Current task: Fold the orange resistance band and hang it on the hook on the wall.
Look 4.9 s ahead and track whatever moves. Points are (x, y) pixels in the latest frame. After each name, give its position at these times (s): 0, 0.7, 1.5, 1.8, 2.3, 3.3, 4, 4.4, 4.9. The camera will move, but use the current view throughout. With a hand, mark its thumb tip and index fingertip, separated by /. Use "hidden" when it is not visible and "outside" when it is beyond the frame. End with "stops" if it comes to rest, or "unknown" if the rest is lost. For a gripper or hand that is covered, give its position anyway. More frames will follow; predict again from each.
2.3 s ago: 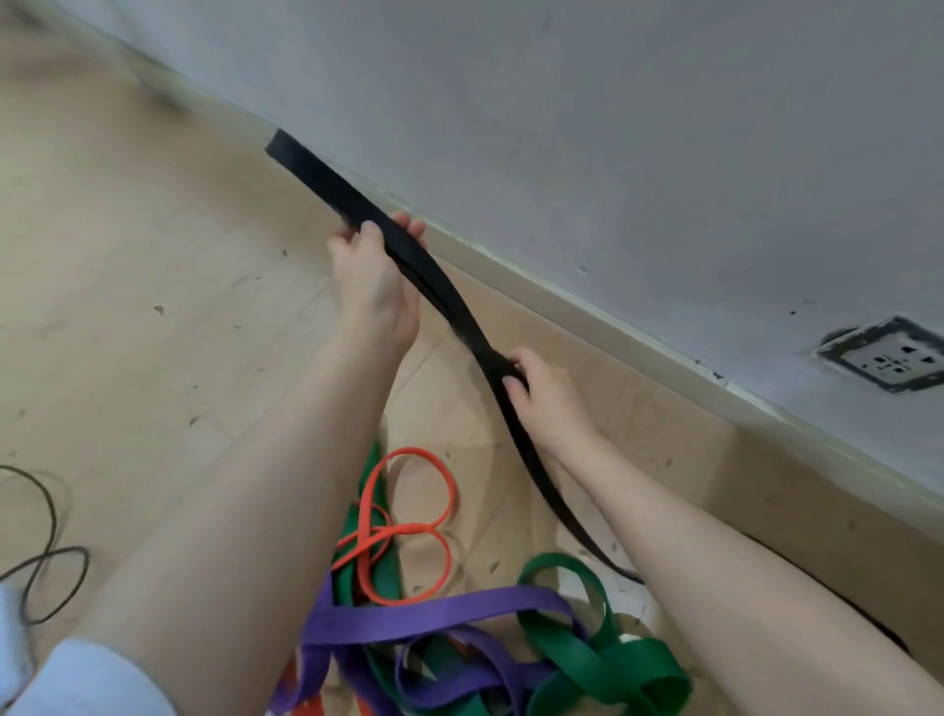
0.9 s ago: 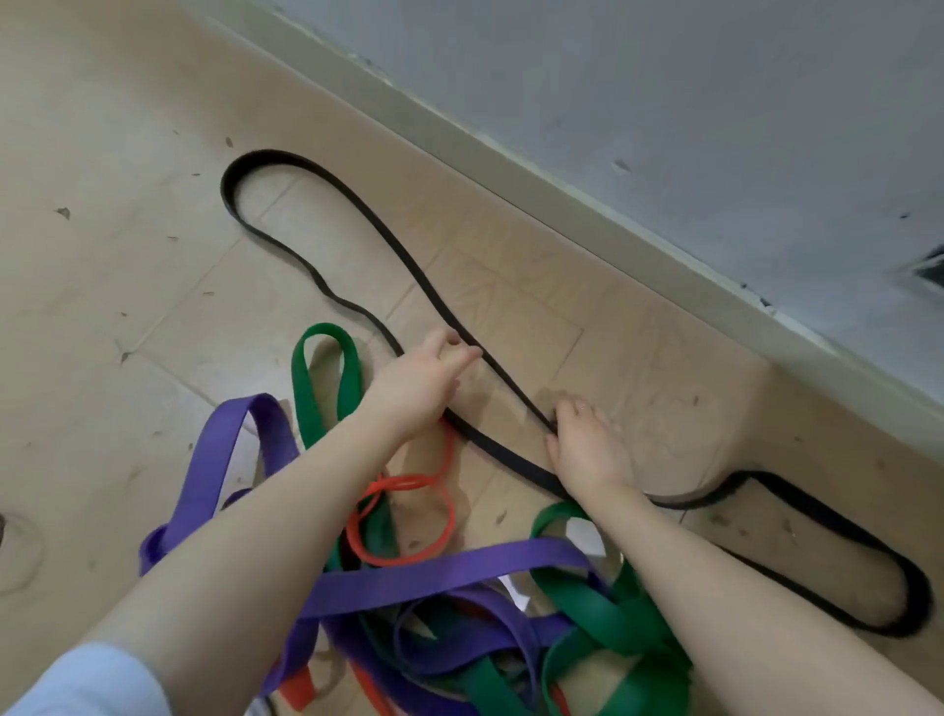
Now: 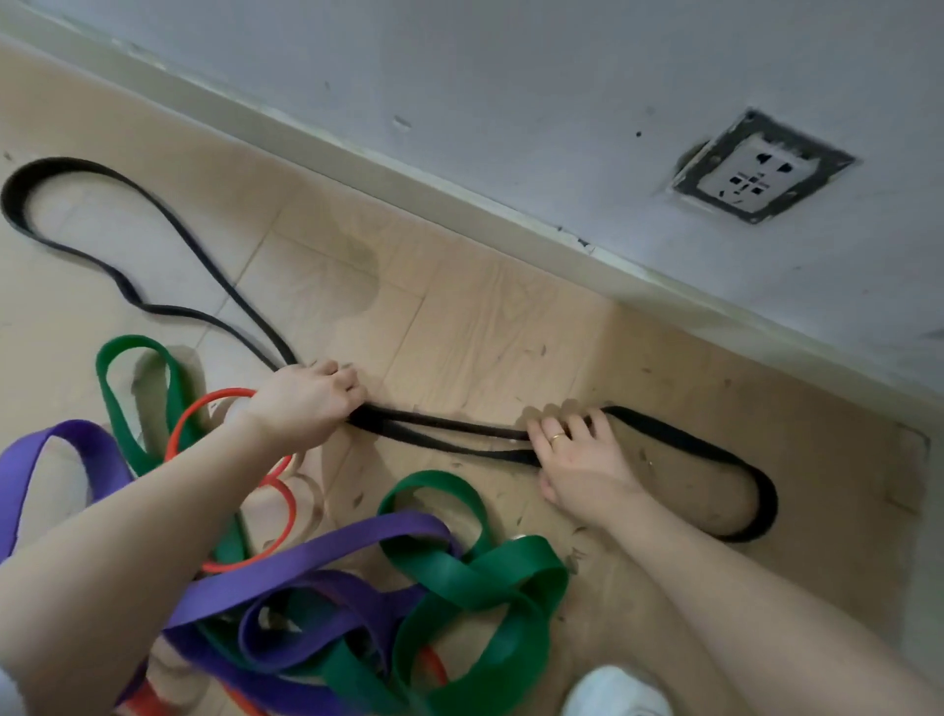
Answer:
black resistance band: (406, 422) (451, 327) (491, 278) stops
left hand: (323, 419)/(341, 400) (405, 298)/(415, 285) (229, 538)/(242, 478) (215, 627)/(217, 561) unknown
right hand: (562, 483)/(553, 428) (598, 470)/(592, 431) (275, 634)/(302, 533) (300, 587)/(327, 545) unknown

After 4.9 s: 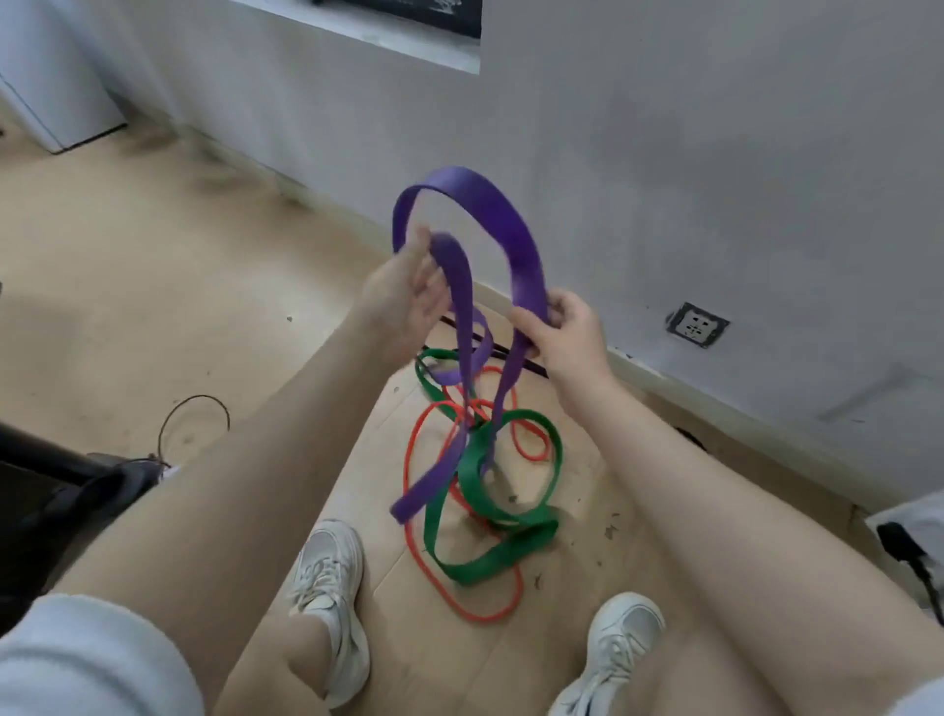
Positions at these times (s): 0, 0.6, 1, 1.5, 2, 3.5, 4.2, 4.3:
purple resistance band: (465, 303) (499, 383) (492, 371) (458, 338) (467, 345) (473, 378) (478, 390) (477, 392)
green resistance band: (487, 495) (487, 495) (487, 495) (487, 495) (487, 495) (487, 495) (519, 448) (514, 449)
left hand: (426, 231)/(446, 245) (450, 305)/(450, 317) (471, 296)/(464, 294) (431, 219)/(436, 222) (409, 281)/(394, 263) (463, 389)/(461, 372) (507, 459)/(492, 436) (500, 460)/(491, 443)
right hand: (509, 305)/(522, 296) (542, 286)/(529, 260) (495, 327)/(507, 293) (507, 349)/(506, 330) (487, 350)/(483, 343) (545, 383)/(538, 370) (540, 486)/(534, 483) (544, 478)/(548, 468)

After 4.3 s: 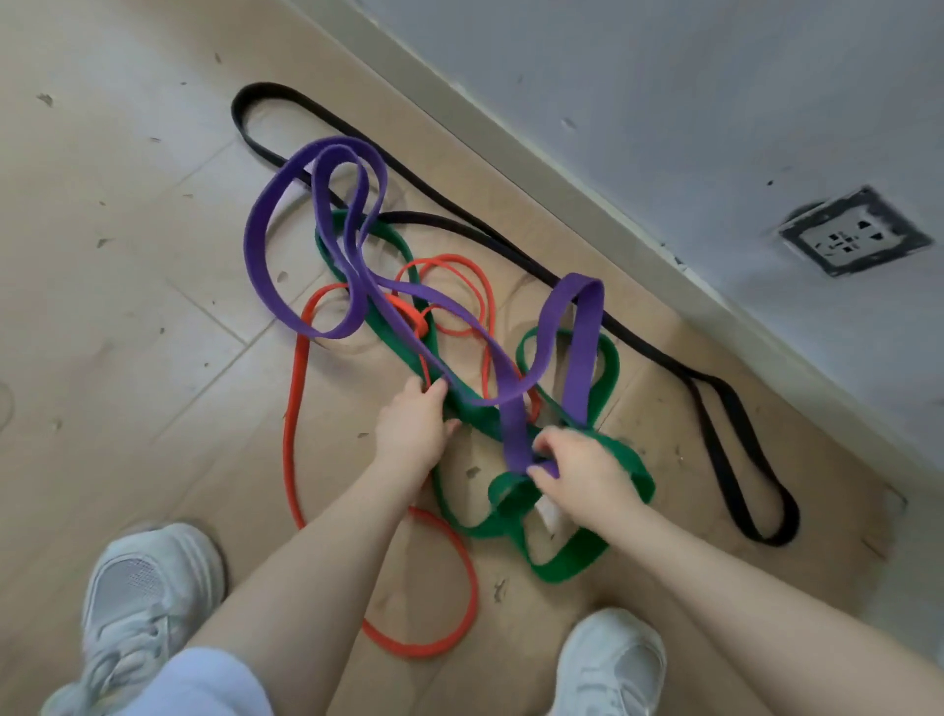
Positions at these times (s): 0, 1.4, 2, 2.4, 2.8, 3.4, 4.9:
purple resistance band: (428, 307) (454, 319) (523, 257) (539, 262) (584, 290) (534, 263) (513, 262)
green resistance band: (487, 421) (446, 521) (489, 503) (499, 498) (475, 524) (514, 507) (362, 560)
left hand: (457, 419)/(444, 385) (351, 494)/(361, 458) (500, 496)/(511, 433) (467, 445)/(494, 406) (354, 478)/(393, 428) (538, 469)/(555, 408) (430, 459)/(429, 441)
right hand: (529, 465)/(534, 442) (544, 359)/(534, 365) (529, 511)/(563, 494) (580, 508)/(569, 496) (708, 488)/(725, 494) (569, 493)/(587, 469) (499, 471)/(470, 456)

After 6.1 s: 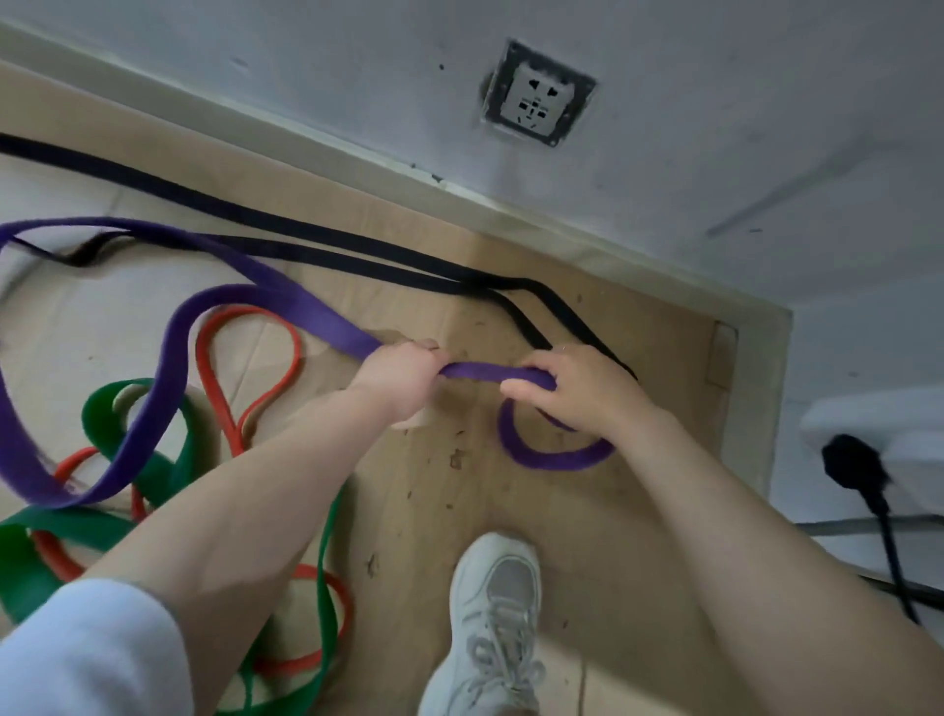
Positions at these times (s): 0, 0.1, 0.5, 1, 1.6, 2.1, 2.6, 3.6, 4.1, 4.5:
purple resistance band: (325, 325) (328, 338) (284, 319) outside outside outside outside (134, 638) stops
orange resistance band: (236, 443) (236, 443) (236, 443) (236, 443) (236, 443) (236, 443) (236, 443) (112, 589) hidden hidden
left hand: (443, 370)/(449, 359) (443, 386)/(454, 362) (249, 396)/(243, 352) (50, 383)/(71, 375) (18, 367)/(10, 345) (13, 301)/outside (38, 297)/(13, 284) (96, 517)/(76, 443) outside unknown
right hand: (501, 380)/(516, 375) (523, 387)/(539, 401) (392, 367)/(393, 347) (190, 320)/(185, 265) (152, 318)/(117, 295) (138, 332)/(67, 296) (212, 319)/(210, 303) (189, 458)/(215, 448) unknown

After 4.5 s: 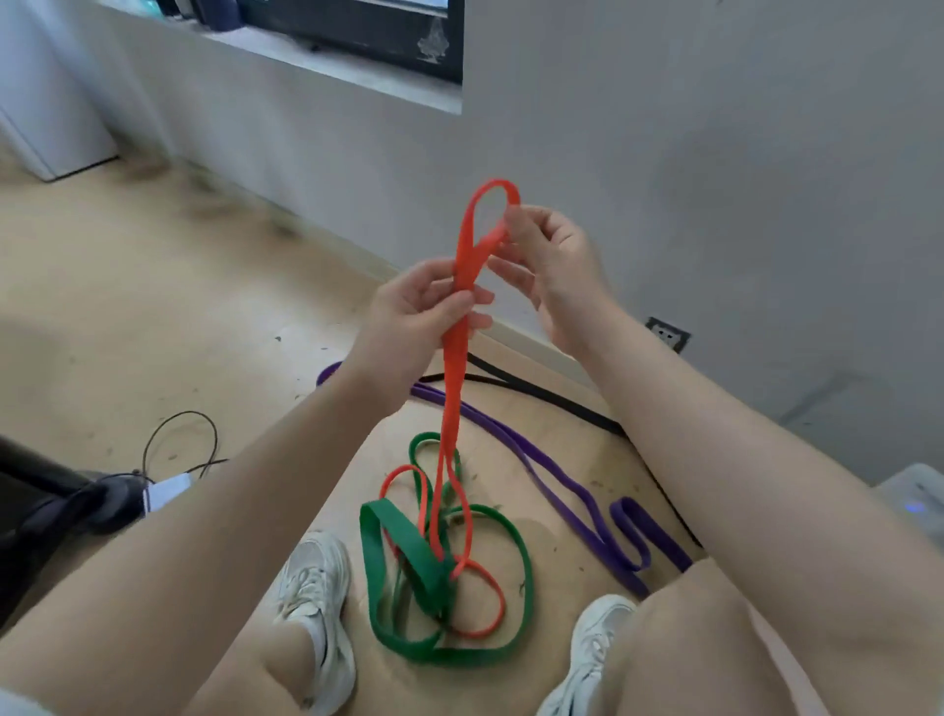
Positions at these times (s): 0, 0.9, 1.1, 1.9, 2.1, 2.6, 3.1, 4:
orange resistance band: (453, 399) (476, 383) (471, 364) (430, 417) (419, 401) (438, 382) (470, 365) (528, 369)
left hand: (468, 291)/(484, 269) (450, 268)/(474, 277) (460, 246)/(478, 262) (406, 326)/(419, 335) (354, 309)/(378, 314) (373, 334)/(421, 354) (432, 333)/(446, 323) (464, 357)/(481, 360)
right hand: (508, 207)/(497, 224) (438, 286)/(440, 282) (443, 255)/(443, 245) (426, 436)/(413, 408) (407, 447)/(400, 438) (424, 280)/(406, 292) (431, 274)/(415, 278) (557, 301)/(522, 298)

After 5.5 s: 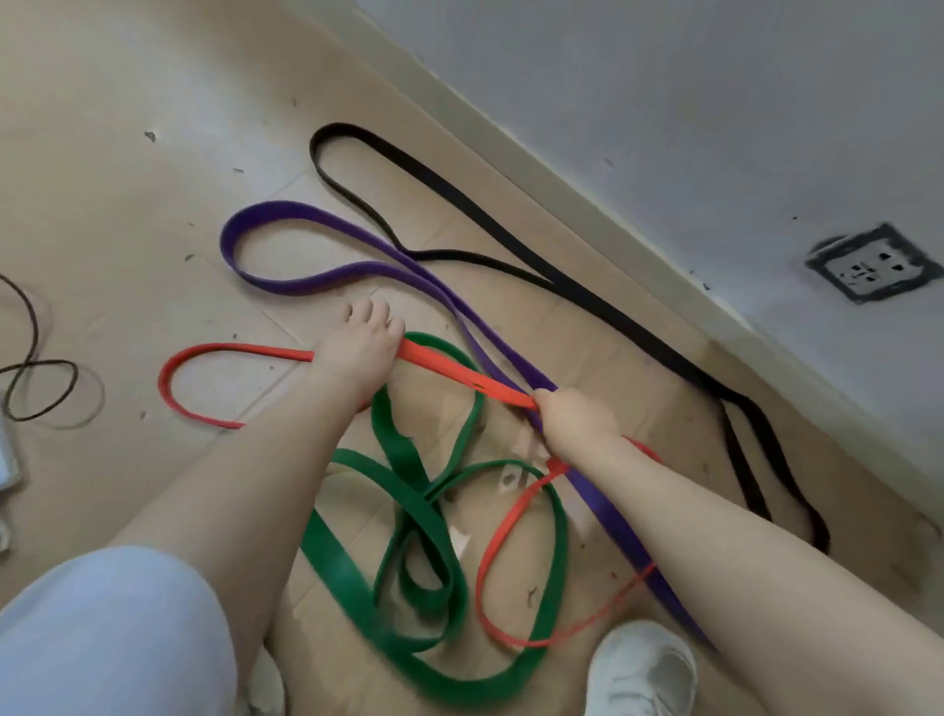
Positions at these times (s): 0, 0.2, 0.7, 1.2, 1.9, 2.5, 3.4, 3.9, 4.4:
orange resistance band: (472, 378) (454, 385) (496, 497) stops
green resistance band: (420, 531) (420, 531) (418, 538) (471, 617) outside outside (352, 625) outside outside
left hand: (382, 336)/(391, 317) (398, 355)/(420, 306) (380, 398)/(418, 363) (468, 618)/(445, 512) unknown
right hand: (546, 412)/(538, 408) (495, 438)/(475, 396) (445, 513)/(447, 512) (461, 566)/(437, 545) outside/(766, 656) unknown

